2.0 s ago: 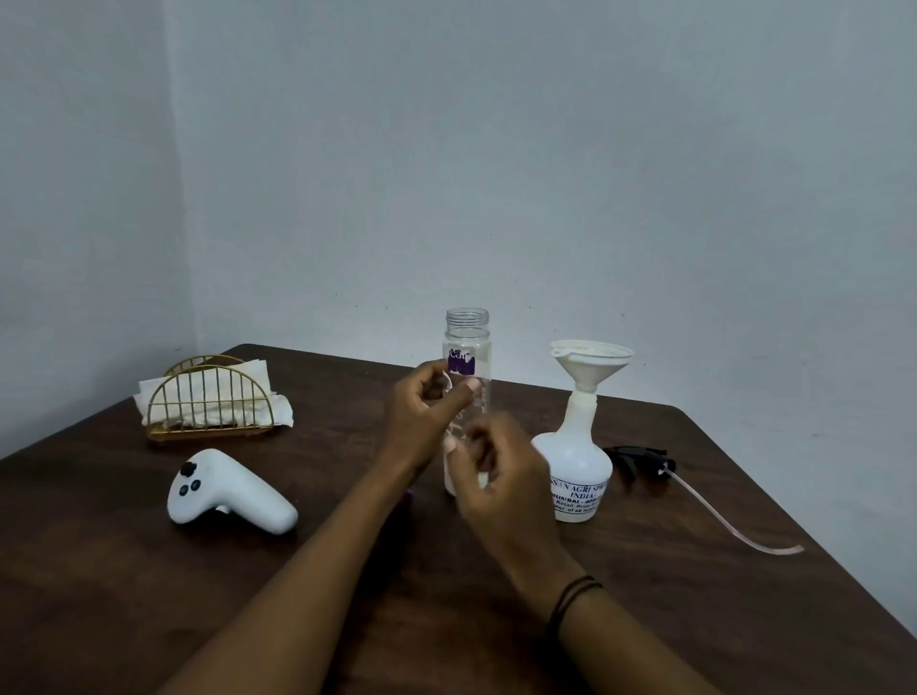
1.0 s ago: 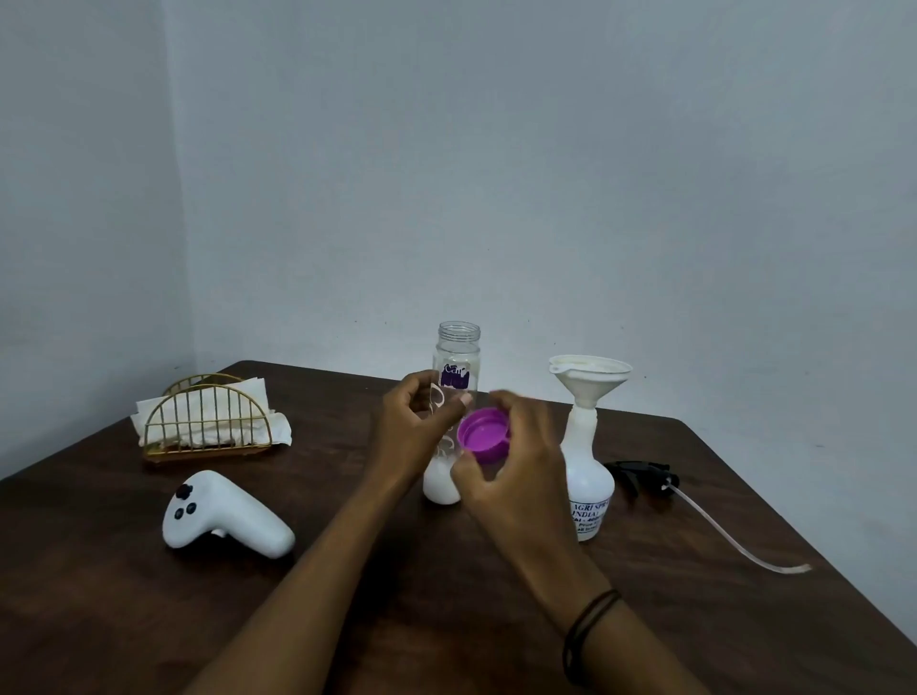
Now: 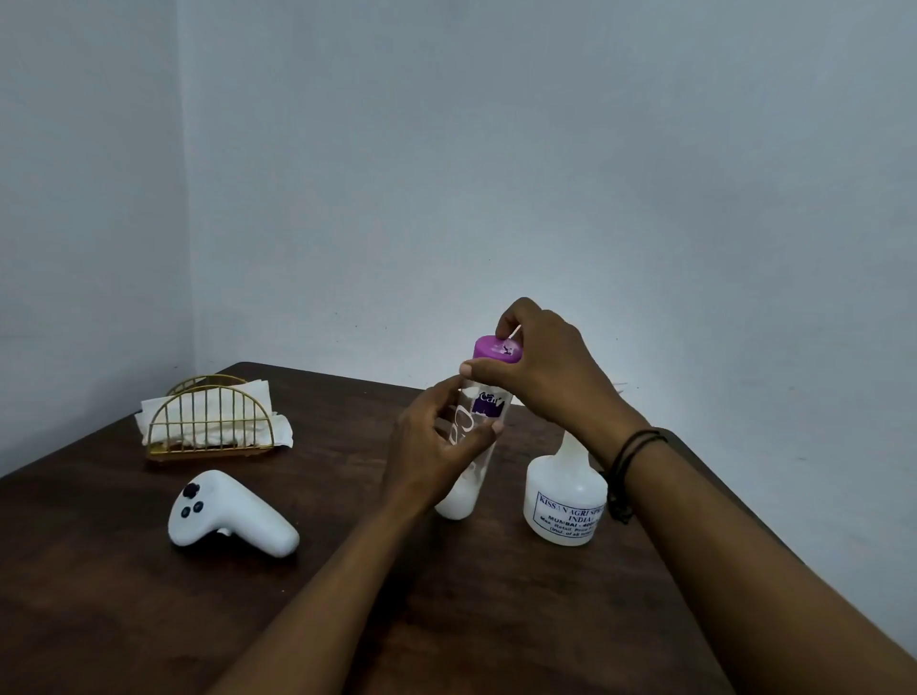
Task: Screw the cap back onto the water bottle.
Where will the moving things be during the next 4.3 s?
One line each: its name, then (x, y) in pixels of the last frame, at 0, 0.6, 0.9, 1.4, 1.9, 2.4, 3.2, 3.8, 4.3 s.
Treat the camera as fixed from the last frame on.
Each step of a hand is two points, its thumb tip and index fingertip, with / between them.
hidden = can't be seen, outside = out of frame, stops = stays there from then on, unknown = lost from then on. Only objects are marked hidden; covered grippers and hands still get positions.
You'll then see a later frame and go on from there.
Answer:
clear water bottle: (476, 436) (477, 438) (478, 440) (479, 445) (483, 454) (486, 455) (481, 454) (477, 454) (451, 429)
purple bottle cap: (497, 350) (492, 346) (495, 343) (500, 350) (507, 356) (511, 361) (503, 357) (507, 364) (464, 349)
left hand: (500, 415)/(474, 374) (495, 411)/(471, 373) (493, 409)/(476, 376) (497, 413)/(482, 382) (502, 417)/(488, 390) (511, 421)/(488, 389) (505, 419)/(484, 382) (502, 430)/(482, 390) (474, 404)/(442, 375)
right hand: (460, 369)/(498, 339) (471, 349)/(504, 328) (484, 345)/(500, 319) (469, 353)/(502, 330) (478, 360)/(515, 340) (468, 365)/(511, 335) (506, 363)/(521, 323) (490, 369)/(504, 341) (460, 458)/(474, 422)

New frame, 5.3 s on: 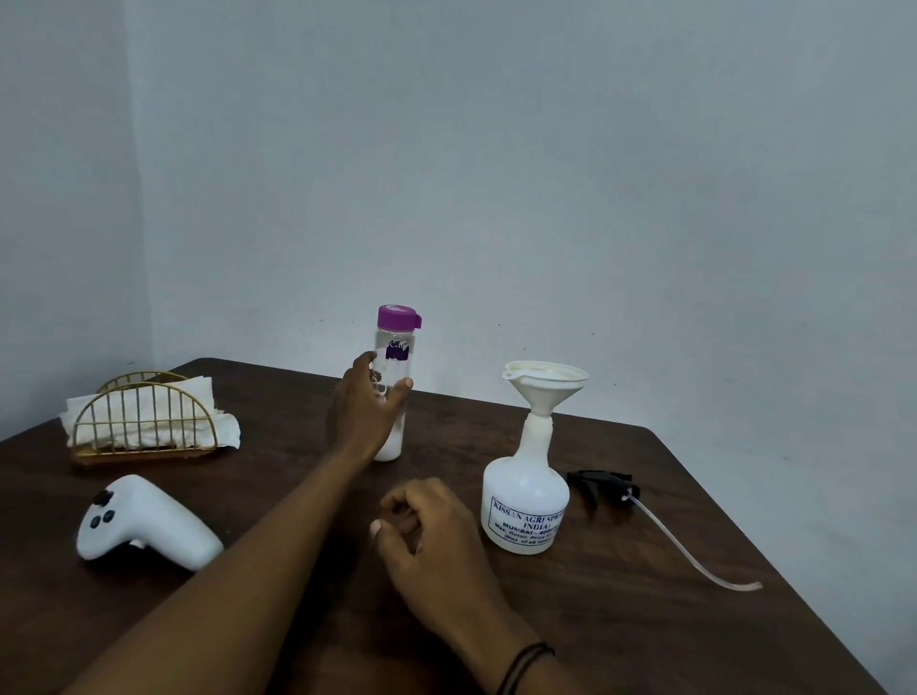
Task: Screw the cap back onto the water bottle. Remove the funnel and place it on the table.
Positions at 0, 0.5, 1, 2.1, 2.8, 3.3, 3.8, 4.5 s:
white plastic funnel: (543, 384) (543, 384) (547, 384) (554, 356) (493, 340) (469, 406) (465, 419) (434, 424)
left hand: (409, 379)/(379, 360) (450, 362)/(447, 368) (527, 396)/(512, 350) (550, 377)/(524, 320) (497, 361)/(460, 315) (471, 429)/(446, 395) (469, 441)/(439, 408) (499, 443)/(499, 448)
right hand: (372, 523)/(378, 510) (554, 418)/(578, 388) (563, 418)/(584, 376) (545, 429)/(581, 365) (544, 432)/(583, 384) (523, 449)/(567, 399) (516, 447)/(573, 402) (627, 457)/(630, 443)

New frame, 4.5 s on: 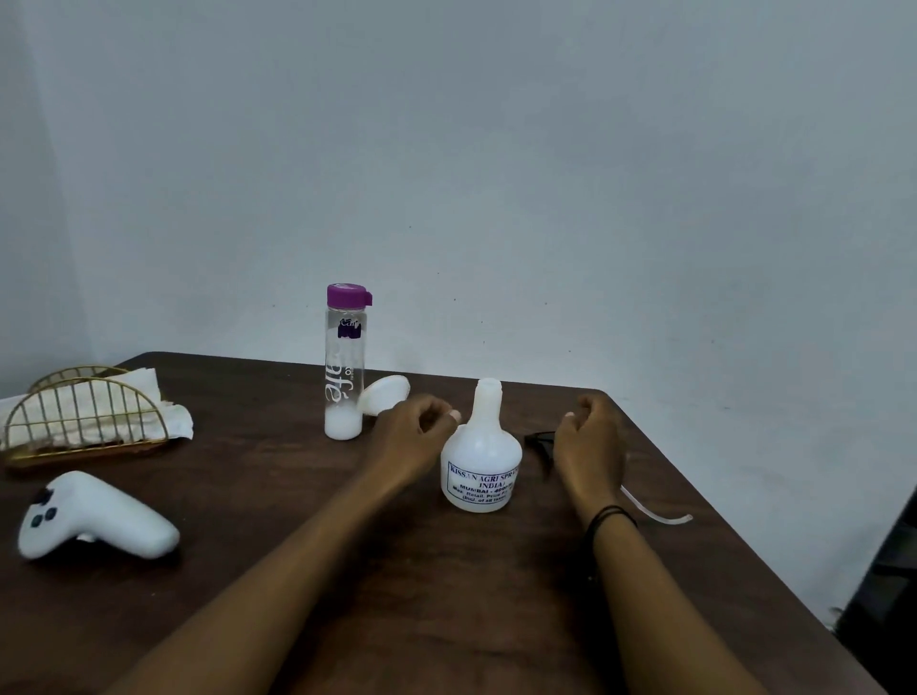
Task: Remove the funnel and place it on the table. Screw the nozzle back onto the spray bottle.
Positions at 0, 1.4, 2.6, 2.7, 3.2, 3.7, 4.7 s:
black spray nozzle with tube: (545, 446) (626, 259) (482, 359) (480, 358) (481, 350) (481, 351) (488, 354)
left hand: (454, 412)/(455, 417) (498, 468)/(473, 425) (498, 466)/(472, 412) (501, 467)/(474, 410) (501, 467)/(472, 407) (495, 469)/(467, 411) (502, 468)/(486, 415)
right hand: (576, 415)/(579, 402) (599, 282)/(629, 257) (474, 391)/(478, 382) (470, 387)/(483, 381) (480, 386)/(497, 381) (474, 384)/(494, 380) (478, 378)/(483, 379)

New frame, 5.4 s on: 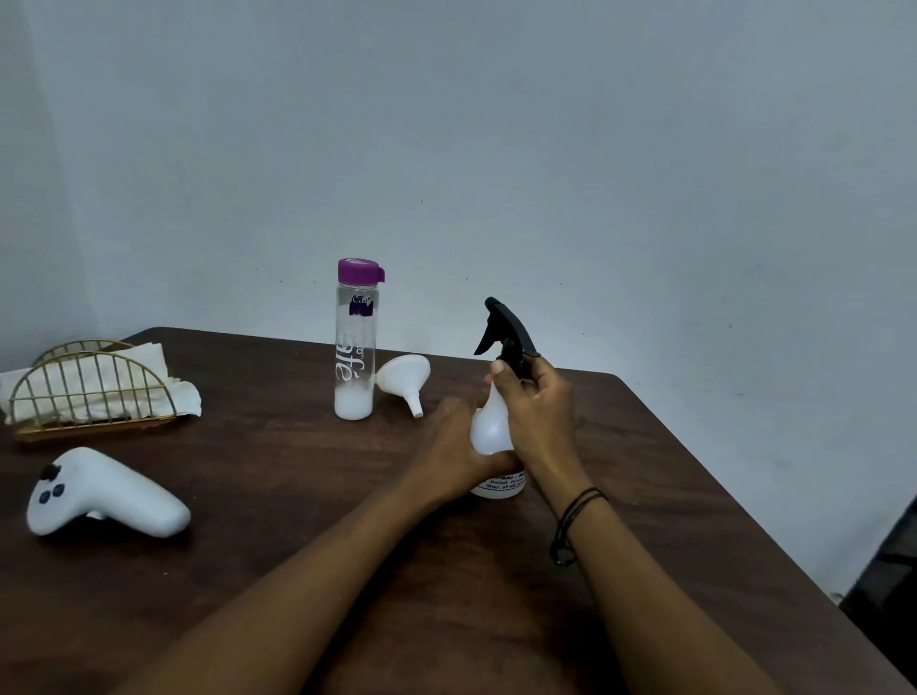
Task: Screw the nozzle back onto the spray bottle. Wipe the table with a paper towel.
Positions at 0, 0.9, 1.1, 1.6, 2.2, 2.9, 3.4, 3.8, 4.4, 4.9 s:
black spray nozzle with tube: (506, 332) (496, 332) (499, 333) (517, 344) (535, 349) (508, 451) (554, 364) (589, 339) (562, 320) (560, 321)
white labelled spray bottle: (494, 443) (496, 443) (495, 444) (506, 464) (584, 487) (661, 549) (625, 495) (560, 452) (541, 420) (524, 424)
left hand: (523, 456)/(504, 427) (531, 465)/(500, 403) (530, 458)/(489, 396) (529, 494)/(524, 427) (392, 397)/(411, 388) (390, 396)/(406, 400) (397, 399)/(409, 405) (404, 399)/(415, 406) (414, 401)/(419, 407) (397, 385)/(404, 390)
right hand: (493, 362)/(494, 367) (488, 364)/(482, 359) (484, 362)/(481, 364) (472, 368)/(480, 354) (523, 401)/(497, 388) (509, 491)/(521, 500) (537, 410)/(517, 370) (554, 358)/(553, 355) (530, 327)/(541, 355) (493, 362)/(507, 363)

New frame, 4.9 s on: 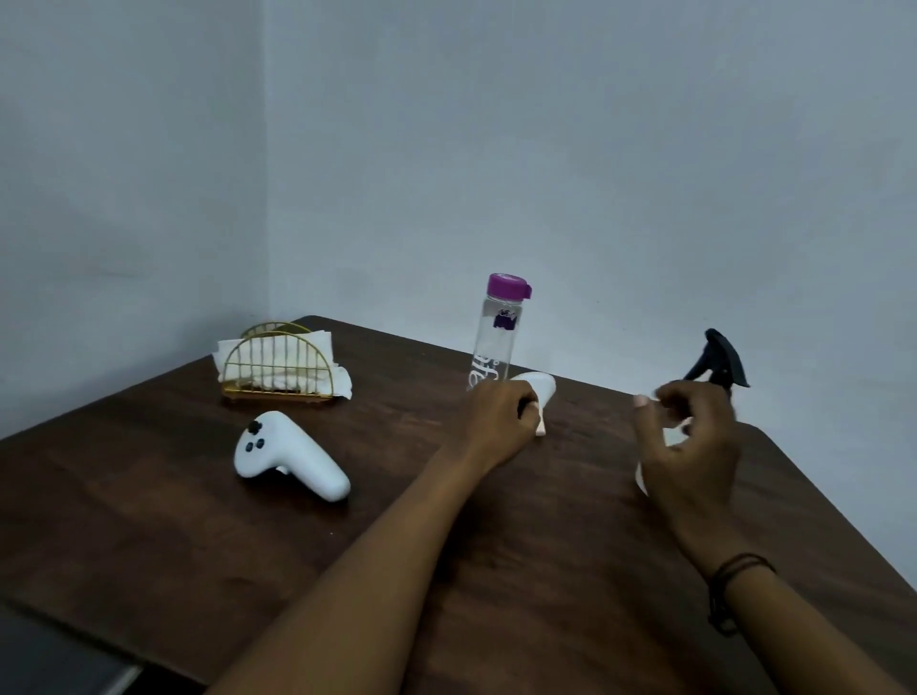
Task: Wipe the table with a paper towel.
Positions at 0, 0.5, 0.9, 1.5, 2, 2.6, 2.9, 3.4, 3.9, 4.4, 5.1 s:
white paper towel: (275, 355) (275, 355) (275, 355) (259, 361) (352, 327) (522, 418) (549, 507) (530, 491) (556, 535) (569, 486) (565, 491)
left hand: (530, 402)/(533, 409) (387, 343)/(397, 338) (324, 340)/(315, 320) (319, 340)/(280, 326) (330, 344)/(287, 317) (477, 417)/(489, 377) (496, 469)/(526, 458) (486, 458)/(521, 431) (489, 455)/(527, 426) (485, 450)/(519, 418) (483, 447)/(514, 416)
right hand: (642, 396)/(657, 399) (412, 355)/(409, 358) (332, 352)/(317, 352) (330, 358)/(311, 359) (388, 319)/(395, 304) (572, 408)/(565, 393) (610, 525)/(589, 520) (545, 532)/(527, 494) (557, 606)/(546, 539) (565, 517)/(560, 489) (556, 526)/(554, 498)

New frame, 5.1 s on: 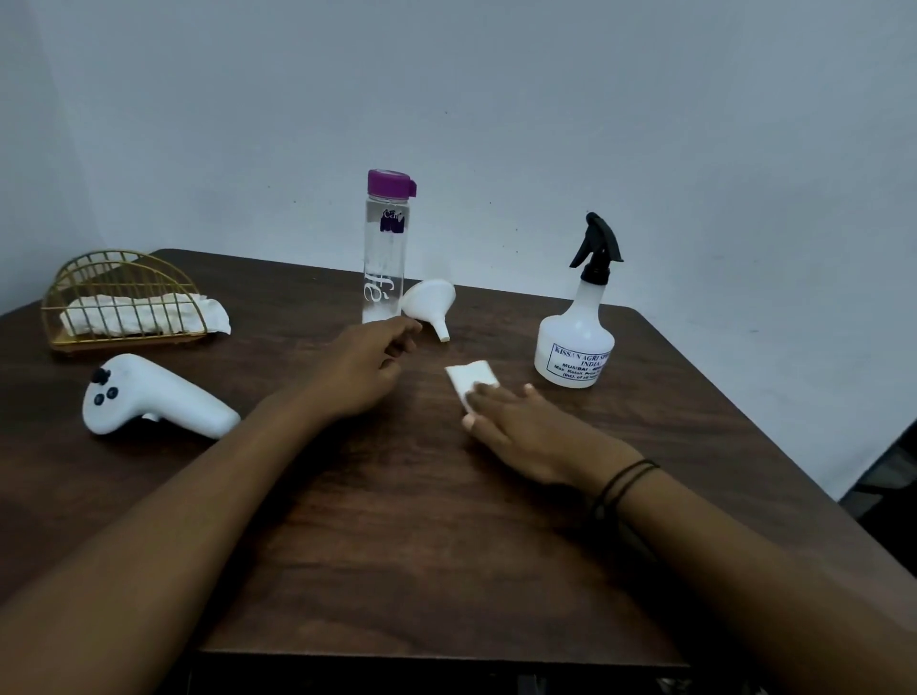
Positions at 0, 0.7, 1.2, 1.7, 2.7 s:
white paper towel: (474, 385) (546, 438) (712, 459) outside (744, 599)
left hand: (390, 358)/(418, 323) (543, 384)/(529, 400) (680, 422)/(693, 422) (916, 504)/outside (874, 547)/(863, 541)
right hand: (468, 417)/(465, 394) (589, 448)/(563, 439) (741, 465)/(731, 456) outside (778, 613)/(768, 620)

